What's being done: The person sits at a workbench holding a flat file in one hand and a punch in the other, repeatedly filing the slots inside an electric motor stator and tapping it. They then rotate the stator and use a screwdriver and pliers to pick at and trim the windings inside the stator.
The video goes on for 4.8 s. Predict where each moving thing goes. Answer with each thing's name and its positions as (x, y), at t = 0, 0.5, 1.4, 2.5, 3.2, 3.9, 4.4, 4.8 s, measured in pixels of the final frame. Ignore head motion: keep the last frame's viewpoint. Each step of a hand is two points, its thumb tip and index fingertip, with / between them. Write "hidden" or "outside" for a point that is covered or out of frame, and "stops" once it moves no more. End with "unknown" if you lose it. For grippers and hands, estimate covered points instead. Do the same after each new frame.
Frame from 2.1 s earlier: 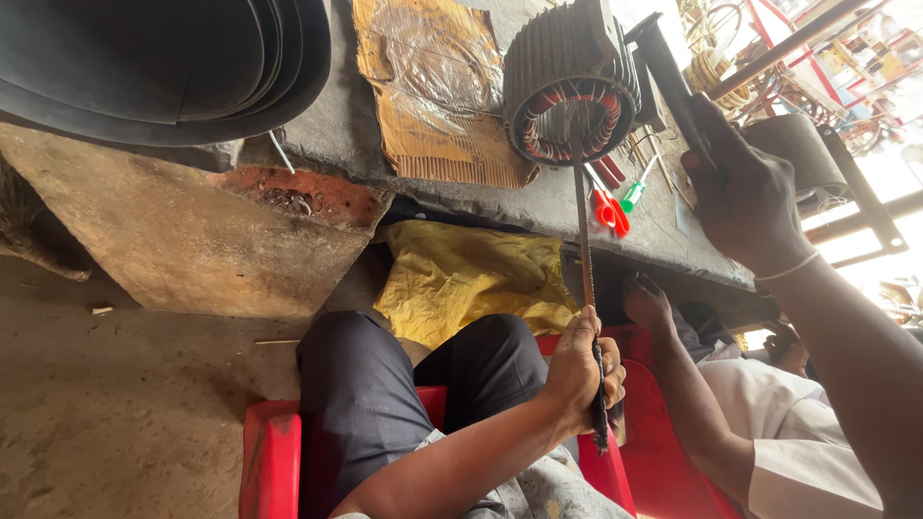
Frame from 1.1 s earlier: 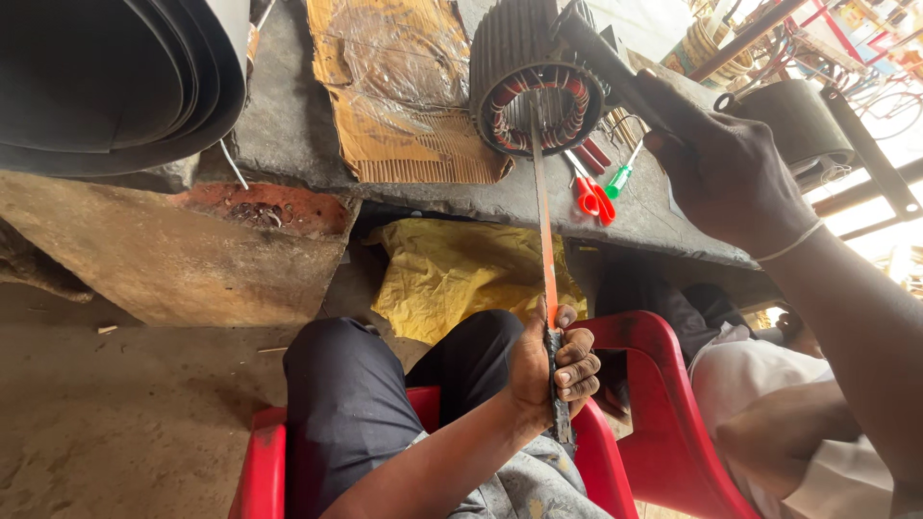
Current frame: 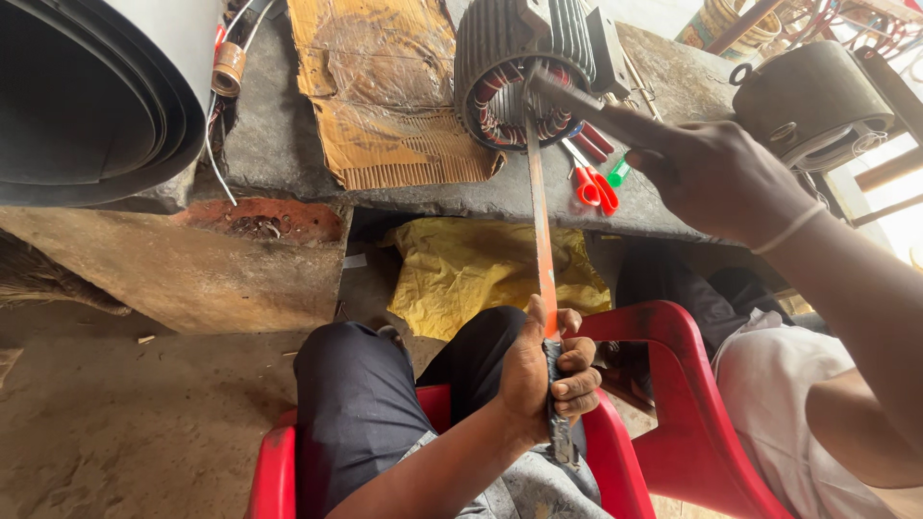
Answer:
flat file with orange band and black taped handle: (545, 262) (549, 262) (476, 263) (415, 293) (338, 92) (422, 53) stops
steel punch rod: (627, 125) (584, 88) (597, 319) (507, 352) (486, 343) (475, 335) (476, 357) (488, 360)
finned electric motor stator: (526, 69) (526, 69) (526, 69) (526, 69) (526, 69) (518, 69) (490, 80) (499, 76)
left hand: (526, 297)/(571, 328) (535, 300)/(572, 334) (431, 333)/(450, 375) (376, 386)/(371, 390) (298, 147)/(260, 117) outside outside unknown
right hand: (631, 162)/(606, 111) (604, 120)/(573, 75) (592, 310)/(583, 305) (495, 336)/(491, 329) (475, 323)/(475, 314) (467, 327)/(471, 319) (466, 341)/(467, 329) (476, 339)/(478, 329)

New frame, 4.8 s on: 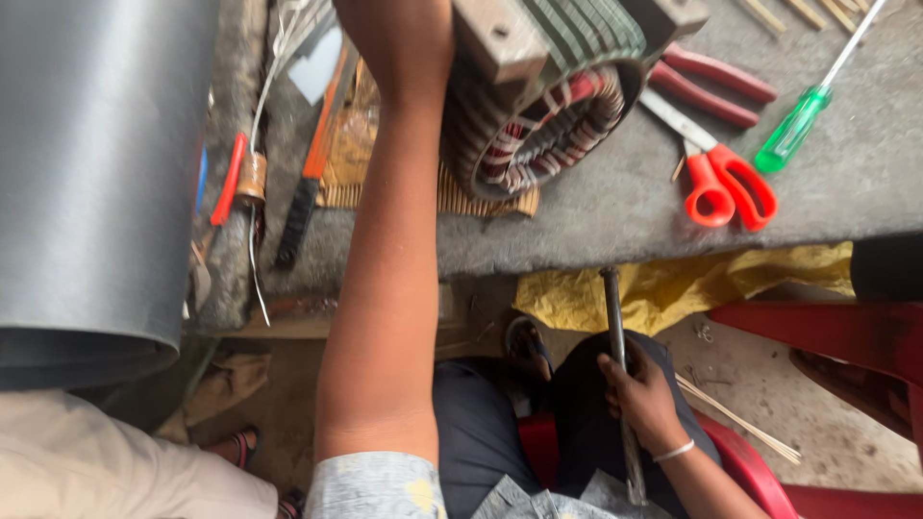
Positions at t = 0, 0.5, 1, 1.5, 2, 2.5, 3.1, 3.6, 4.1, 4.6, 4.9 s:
flat file with orange band and black taped handle: (320, 144) (320, 144) (320, 144) (320, 144) (354, 170) (370, 183) (365, 143) (350, 354) (452, 408) (607, 305) (613, 310)
steel punch rod: (622, 382) (617, 375) (606, 373) (603, 359) (613, 349) (617, 352) (615, 351) (623, 340) (755, 403) (921, 152) (809, 96)
finned electric motor stator: (522, 64) (521, 66) (521, 66) (521, 66) (521, 66) (510, 49) (505, 54) stops
right hand: (600, 360)/(609, 339) (594, 352)/(600, 340) (583, 348)/(591, 330) (581, 336)/(589, 320) (590, 324)/(593, 318) (594, 323)/(597, 318) (593, 324)/(596, 322) (604, 310)/(607, 311) (743, 378)/(742, 361) outside (833, 187)/(802, 53)

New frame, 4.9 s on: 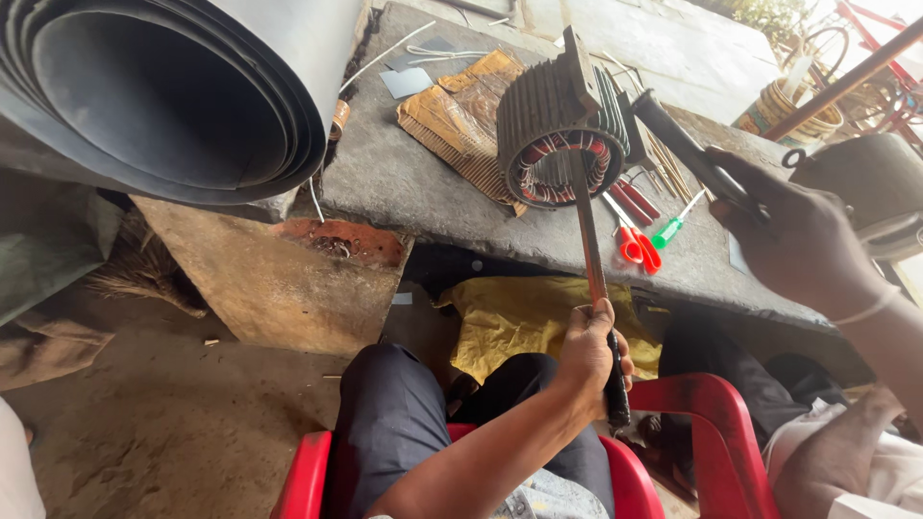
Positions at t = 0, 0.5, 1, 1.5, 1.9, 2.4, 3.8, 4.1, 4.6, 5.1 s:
flat file with orange band and black taped handle: (596, 278) (596, 281) (578, 281) (582, 282) (578, 280) (592, 286) (604, 299) stops
steel punch rod: (714, 176) (676, 184) (663, 193) (661, 185) (647, 207) (666, 203) (669, 178) (669, 175) (663, 184) (668, 169)
left hand: (603, 300)/(608, 320) (599, 296)/(611, 317) (559, 293)/(600, 322) (564, 291)/(601, 320) (561, 290)/(593, 322) (596, 300)/(613, 328) (618, 320)/(638, 348) (616, 320)/(637, 348) (604, 320)/(636, 337) (607, 327)/(638, 349)
right hand: (716, 214)/(714, 160) (680, 223)/(674, 171) (666, 224)/(655, 169) (672, 222)/(661, 166) (654, 223)/(620, 187) (671, 230)/(646, 186) (674, 205)/(661, 151) (679, 204)/(666, 150) (666, 219)/(650, 175) (672, 206)/(659, 160)

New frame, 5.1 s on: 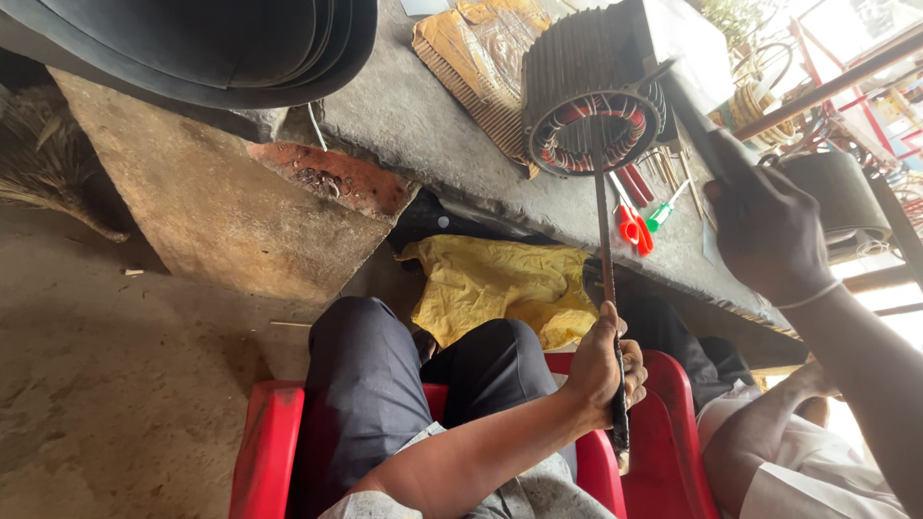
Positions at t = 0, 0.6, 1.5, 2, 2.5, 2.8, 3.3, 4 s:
flat file with orange band and black taped handle: (607, 283) (607, 283) (609, 278) (609, 264) (611, 264) (610, 262) (610, 266) (595, 300)
steel punch rod: (714, 156) (712, 177) (707, 168) (694, 177) (708, 178) (674, 229) (670, 230) (672, 252)
left hand: (603, 304)/(627, 328) (599, 299)/(617, 332) (607, 303)/(627, 332) (606, 280)/(624, 312) (609, 279)/(629, 308) (610, 277)/(626, 307) (606, 275)/(621, 304) (593, 324)/(602, 371)
right hand: (707, 194)/(708, 144) (688, 207)/(678, 161) (715, 203)/(719, 146) (700, 213)/(693, 167) (708, 217)/(707, 170) (681, 243)/(667, 202) (682, 244)/(672, 195) (666, 274)/(673, 228)

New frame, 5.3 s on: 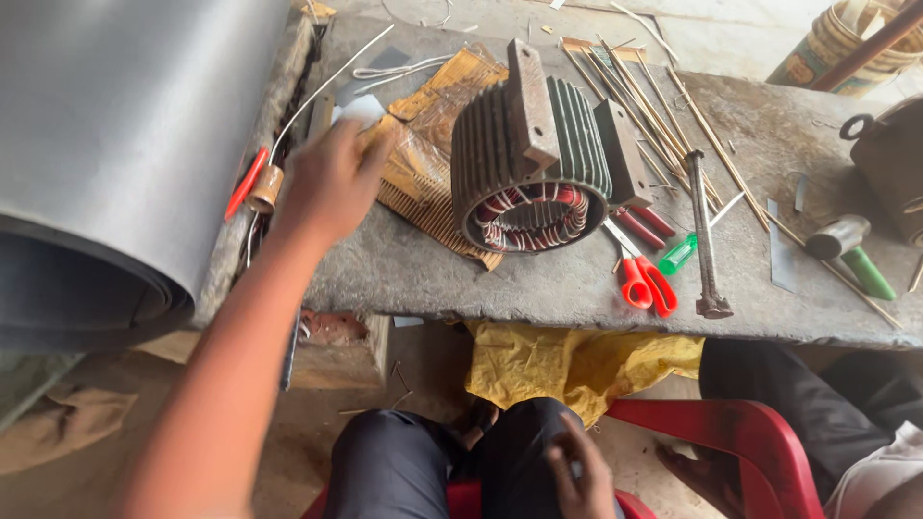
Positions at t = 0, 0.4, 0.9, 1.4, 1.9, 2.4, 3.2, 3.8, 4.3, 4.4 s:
finned electric motor stator: (534, 159) (541, 168) (536, 198) (519, 179) (522, 190) (507, 190) (507, 190) (500, 188) (493, 196) (493, 197)
stained brown cardboard sheet: (425, 151) (393, 154) (386, 250) (404, 283) (464, 328) stops
left hand: (383, 146)/(369, 127) (474, 86)/(469, 87) (511, 221)/(458, 128) (488, 199)/(465, 124) (476, 231)/(471, 156) (444, 222)/(446, 154) (441, 222)/(443, 156) (435, 130)/(416, 81) (433, 208)/(425, 169) (430, 213)/(425, 174)
right hand: (554, 442)/(570, 408) (531, 433)/(541, 405) (601, 302)/(655, 262) (495, 263)/(567, 158) (491, 410)/(508, 373) (507, 393)/(516, 357) (503, 392)/(504, 361) (592, 189)/(595, 158) (536, 177)/(529, 128) (536, 176)/(530, 129)

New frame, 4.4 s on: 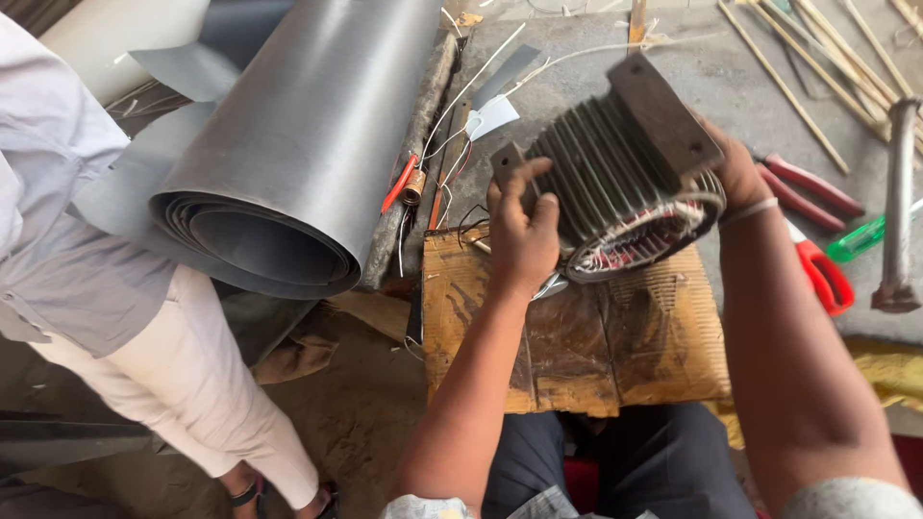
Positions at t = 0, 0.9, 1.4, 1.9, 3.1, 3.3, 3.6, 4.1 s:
steel punch rod: (898, 205) outside outside outside hidden hidden hidden hidden
green-handled screwdriver: (874, 231) (918, 212) outside (777, 337) (615, 348) (620, 344) (626, 338) (629, 342)
left hand: (548, 198)/(544, 162) (536, 182)/(546, 139) (536, 179)/(546, 137) (529, 178)/(540, 140) (593, 269)/(544, 187) (592, 266)/(545, 189) (591, 258)/(546, 187) (589, 271)/(549, 188)
right hand: (671, 152)/(667, 102) (858, 220)/(905, 194) outside (784, 387)/(773, 332) (643, 391)/(618, 350) (649, 382)/(621, 347) (645, 381)/(629, 341) (648, 388)/(636, 343)

